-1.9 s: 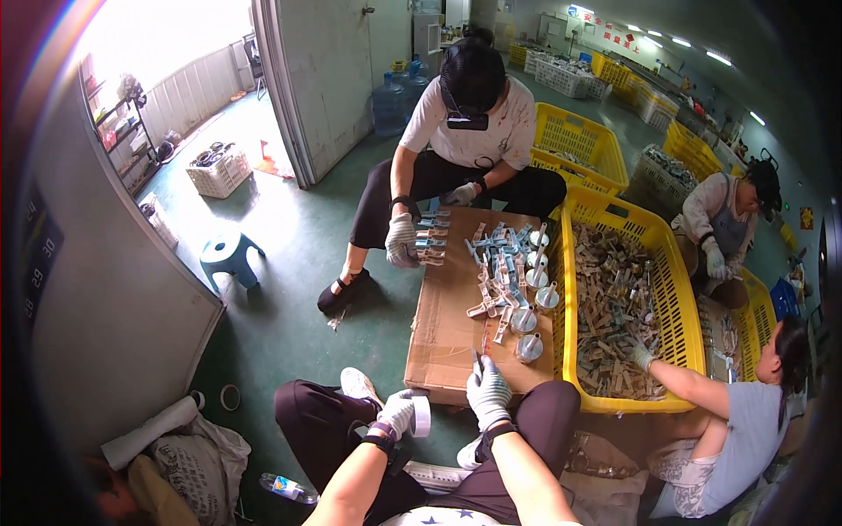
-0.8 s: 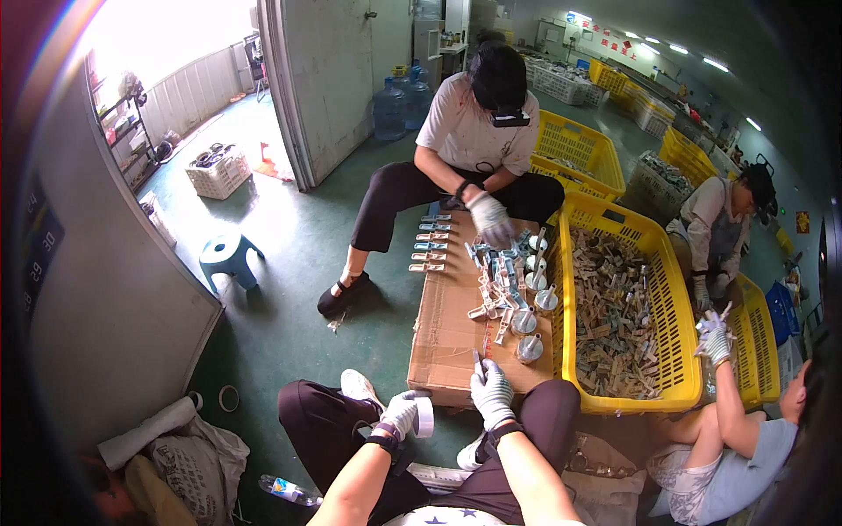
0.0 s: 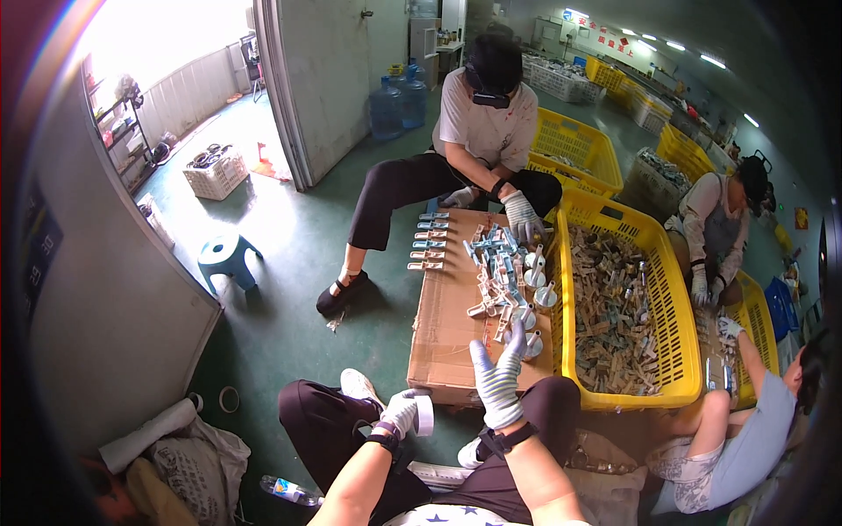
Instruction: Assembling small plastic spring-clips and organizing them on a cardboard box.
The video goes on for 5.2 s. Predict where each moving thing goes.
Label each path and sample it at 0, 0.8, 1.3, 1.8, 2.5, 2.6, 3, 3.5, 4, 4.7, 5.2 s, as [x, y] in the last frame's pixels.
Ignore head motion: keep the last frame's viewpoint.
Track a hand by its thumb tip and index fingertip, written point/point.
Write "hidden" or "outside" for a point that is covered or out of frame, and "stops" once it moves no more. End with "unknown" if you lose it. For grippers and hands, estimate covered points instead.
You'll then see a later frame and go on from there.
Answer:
right hand: [477, 347]/[520, 324] outside/[750, 378] [589, 516]/[672, 365] [529, 327]/[504, 316] [472, 380]/[487, 367] [472, 381]/[487, 368] [476, 373]/[486, 366] [479, 372]/[486, 366] [479, 373]/[486, 366] [477, 376]/[487, 366] [474, 379]/[486, 366]

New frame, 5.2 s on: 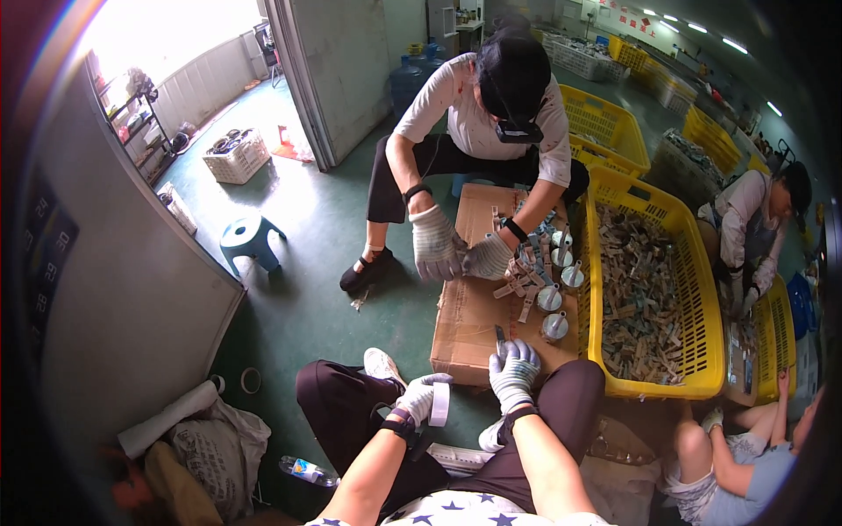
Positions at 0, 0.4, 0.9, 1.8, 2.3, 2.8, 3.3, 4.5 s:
small metal utility knife: [501, 343] [501, 343] [501, 343] [513, 354] [483, 361] [473, 364] [457, 370] [497, 333]
right hand: [498, 360]/[511, 347] [497, 360]/[511, 347] [500, 358]/[514, 346] [517, 361]/[522, 357] [490, 362]/[495, 362] [480, 371]/[485, 367] [465, 379]/[462, 361] [489, 363]/[495, 340]

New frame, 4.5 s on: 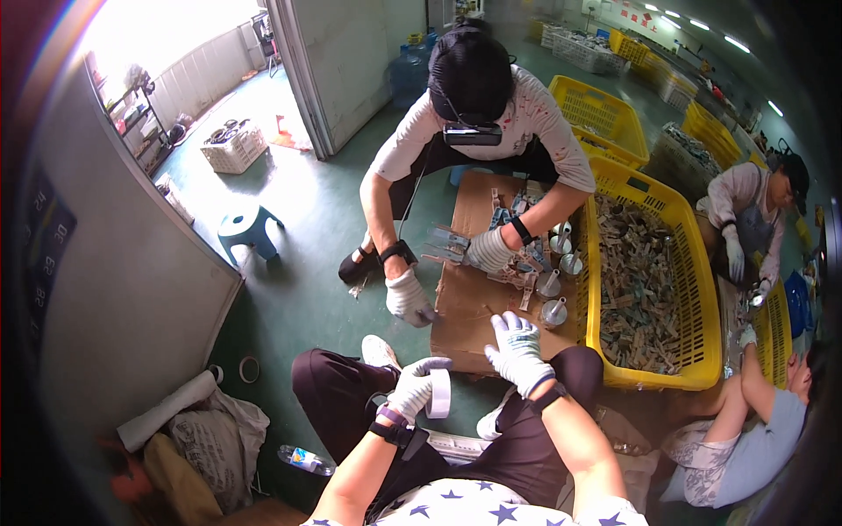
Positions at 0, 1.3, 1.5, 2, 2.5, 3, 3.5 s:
roll of white tape: [438, 393] [470, 329] [471, 325] [486, 312] [480, 319] [438, 379] [430, 391]
left hand: [448, 377]/[451, 365] [464, 194]/[439, 183] [473, 193]/[449, 192] [452, 217]/[446, 202] [449, 203]/[437, 198] [419, 261]/[401, 254] [430, 371]/[416, 361]
right hand: [489, 348]/[495, 325] [475, 354]/[461, 341] [472, 353]/[465, 338] [489, 337]/[481, 320] [483, 334]/[469, 332] [433, 378]/[424, 383] [432, 386]/[425, 379]

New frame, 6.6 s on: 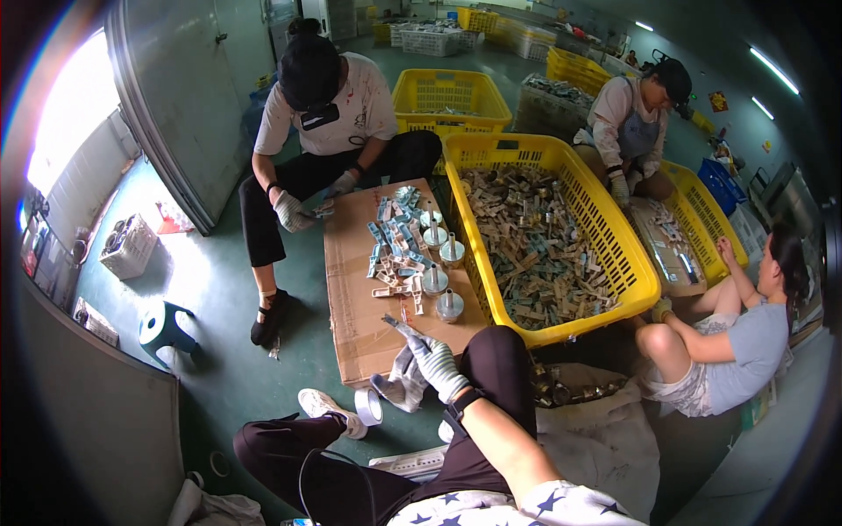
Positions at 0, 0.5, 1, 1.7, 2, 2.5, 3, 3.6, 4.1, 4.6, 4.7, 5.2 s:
right hand: [412, 340]/[408, 337] [412, 340]/[407, 336] [412, 341]/[408, 335] [409, 341]/[404, 331] [411, 342]/[407, 332] [418, 328]/[401, 329] [412, 331]/[395, 331] [364, 418]/[367, 413] [356, 418]/[356, 406] [348, 444]/[353, 437] [349, 448]/[354, 444] [339, 432]/[349, 425]

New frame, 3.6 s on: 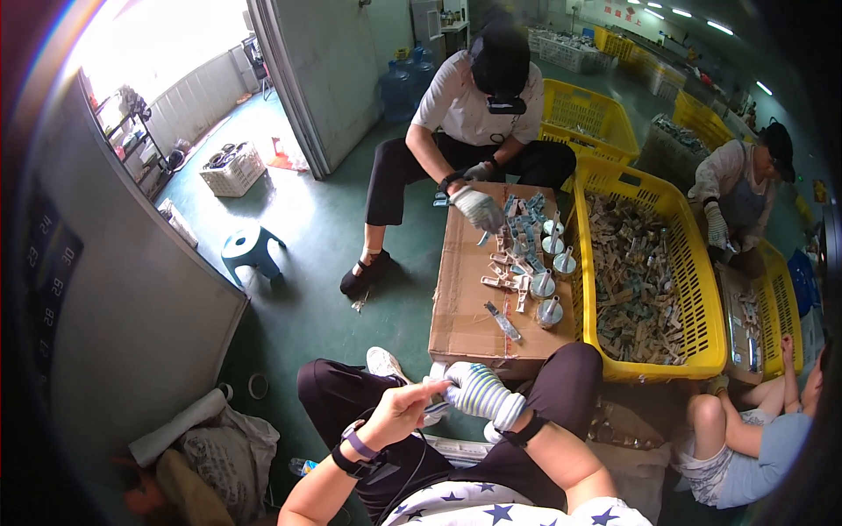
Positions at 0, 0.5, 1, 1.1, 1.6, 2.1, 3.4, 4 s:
left hand: [425, 408]/[449, 384] [413, 364]/[416, 372] [453, 329]/[459, 305] [447, 337]/[455, 321] [444, 351]/[437, 330] [457, 370]/[451, 336] [424, 382]/[446, 365] [444, 378]/[452, 383]
right hand: [444, 387]/[447, 384] [437, 384]/[441, 374] [422, 405]/[429, 401] [422, 409]/[427, 407] [419, 392]/[432, 388] [413, 391]/[409, 380] [437, 392]/[437, 394] [436, 387]/[431, 388]

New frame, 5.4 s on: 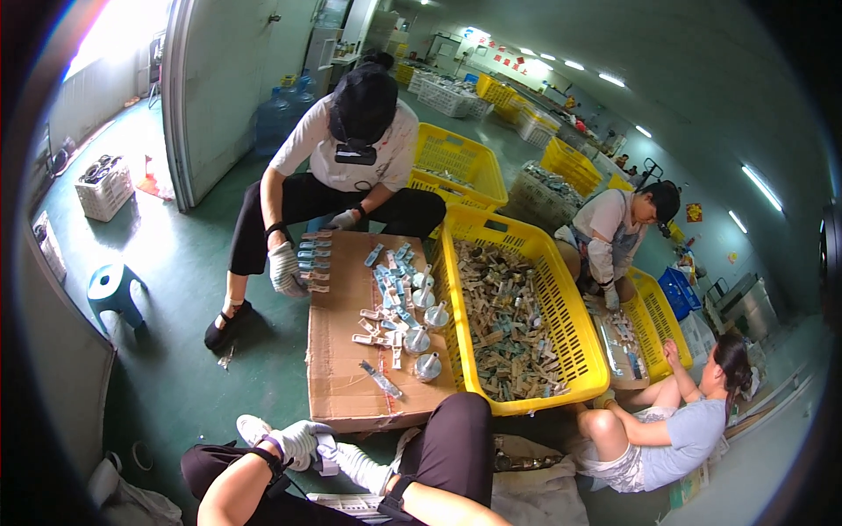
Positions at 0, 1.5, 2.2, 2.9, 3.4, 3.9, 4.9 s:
left hand: [331, 436]/[338, 442] [318, 442]/[334, 435] [336, 440]/[340, 430] [315, 443]/[335, 436] [314, 446]/[331, 434] [327, 439]/[335, 434] [325, 443]/[337, 434]
right hand: [324, 448]/[315, 451] [382, 393]/[382, 390] stops

